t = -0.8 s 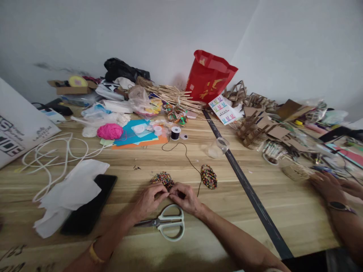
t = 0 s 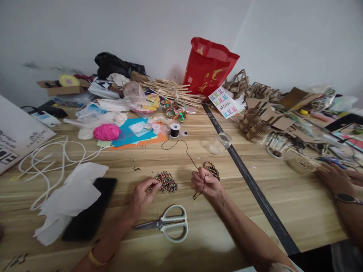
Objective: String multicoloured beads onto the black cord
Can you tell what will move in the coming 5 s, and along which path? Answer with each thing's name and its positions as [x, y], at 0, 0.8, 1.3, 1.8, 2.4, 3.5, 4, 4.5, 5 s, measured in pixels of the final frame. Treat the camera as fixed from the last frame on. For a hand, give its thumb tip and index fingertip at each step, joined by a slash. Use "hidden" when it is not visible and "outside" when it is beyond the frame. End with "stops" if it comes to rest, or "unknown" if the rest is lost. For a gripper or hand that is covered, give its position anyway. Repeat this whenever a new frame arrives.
left hand: [160, 184]/[160, 189] [163, 186]/[163, 189] [170, 194]/[169, 203] [170, 194]/[170, 202] [171, 191]/[174, 195] [171, 193]/[175, 193] [177, 170]/[181, 171] [186, 168]/[185, 172] [186, 169]/[186, 174]
right hand: [206, 180]/[204, 181] [177, 188]/[179, 188] [174, 197]/[174, 199] [174, 196]/[173, 197] [181, 182]/[182, 184] [181, 181]/[183, 183] [191, 171]/[191, 175] stops

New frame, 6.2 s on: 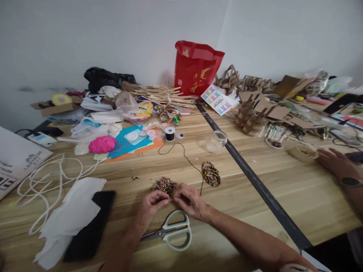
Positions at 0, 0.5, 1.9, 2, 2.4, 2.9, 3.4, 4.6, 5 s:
small bead: [170, 199] [172, 205] [170, 203] [170, 203] [170, 204] [169, 206] [169, 207] hidden hidden
left hand: [170, 201]/[167, 199] [173, 208]/[171, 206] [172, 206]/[170, 204] [172, 206]/[170, 204] [172, 206]/[170, 204] [172, 208]/[169, 204] [172, 209]/[169, 206] [164, 204]/[162, 205] [168, 205]/[166, 206]
right hand: [176, 199]/[175, 202] [176, 201]/[176, 203] [174, 205]/[175, 207] [174, 206]/[175, 207] [174, 206]/[175, 208] [173, 206]/[175, 208] [173, 207]/[174, 209] [183, 188]/[184, 193] [172, 207]/[169, 207]

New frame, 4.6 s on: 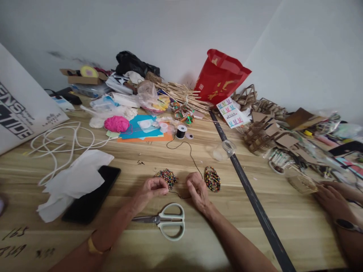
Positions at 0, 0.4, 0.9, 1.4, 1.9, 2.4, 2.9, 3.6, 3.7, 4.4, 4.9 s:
left hand: [169, 191]/[166, 192] [171, 193]/[169, 194] [170, 191]/[168, 194] [169, 189]/[167, 191] [163, 179]/[164, 179] [165, 177]/[164, 182] [163, 176]/[162, 186] [163, 175]/[159, 186] [163, 176]/[159, 185] [164, 177]/[161, 187] [164, 177]/[161, 187]
right hand: [189, 182]/[187, 188] [174, 197]/[172, 196] [176, 196]/[170, 193] [176, 192]/[173, 193] [179, 183]/[178, 185] [178, 186]/[178, 188] stops

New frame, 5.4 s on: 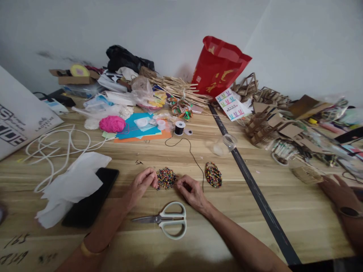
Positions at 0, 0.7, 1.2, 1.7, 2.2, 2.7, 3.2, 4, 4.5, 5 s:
left hand: [157, 173]/[155, 183] [153, 191]/[156, 193] [154, 187]/[159, 190] [158, 187]/[162, 189] [158, 187]/[162, 190] [158, 187]/[162, 190] [154, 187]/[161, 189] [160, 193]/[162, 196] [167, 196]/[169, 195] [167, 196]/[168, 196]
right hand: [178, 186]/[178, 188] [177, 185]/[177, 186] [180, 180]/[181, 182] [184, 177]/[185, 179] [196, 170]/[197, 173] [190, 176]/[191, 178] [175, 190]/[176, 192] [176, 191]/[176, 193] [176, 196]/[176, 197] [176, 197]/[174, 199]

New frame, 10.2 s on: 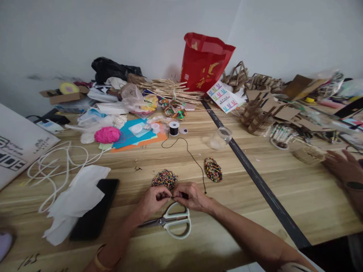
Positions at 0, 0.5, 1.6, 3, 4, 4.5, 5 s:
small bead: hidden hidden hidden hidden [165, 189] [170, 193] [171, 194]
left hand: [169, 199]/[172, 200] [170, 200]/[172, 201] [171, 196]/[171, 199] [163, 191]/[166, 193] [164, 188]/[167, 192] [169, 194]/[169, 194] [172, 196]/[170, 195]
right hand: [175, 199]/[175, 199] [174, 201]/[174, 198] [174, 199]/[174, 198] [176, 189]/[176, 188] [176, 189]/[176, 189] [175, 193]/[175, 194] [175, 194]/[175, 196]

